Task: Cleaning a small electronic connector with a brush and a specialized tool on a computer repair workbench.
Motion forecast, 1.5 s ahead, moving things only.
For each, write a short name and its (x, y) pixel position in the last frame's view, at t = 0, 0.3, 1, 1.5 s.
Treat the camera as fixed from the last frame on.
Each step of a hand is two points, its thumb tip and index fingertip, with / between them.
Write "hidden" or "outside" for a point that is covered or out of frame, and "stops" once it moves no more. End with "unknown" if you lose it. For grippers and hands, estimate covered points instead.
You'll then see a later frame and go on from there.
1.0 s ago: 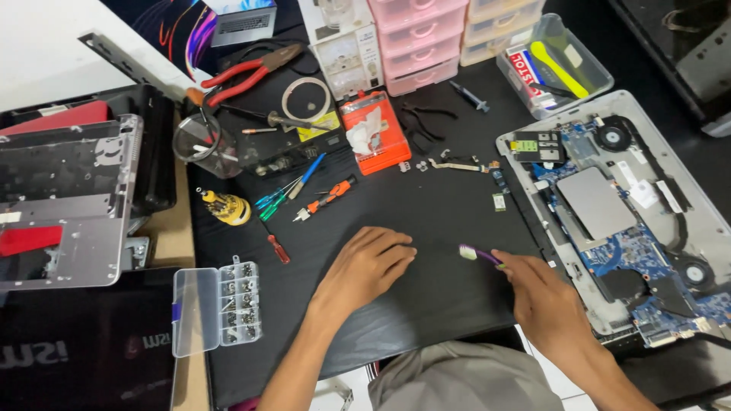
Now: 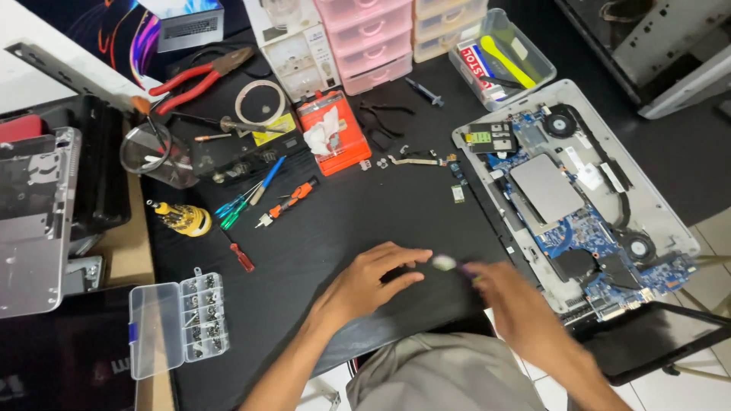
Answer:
purple toothbrush: (459, 268) (601, 218) (568, 186) (574, 186)
right hand: (486, 293)/(468, 268) (547, 264)/(600, 218) (529, 229)/(581, 190) (532, 231)/(590, 193)

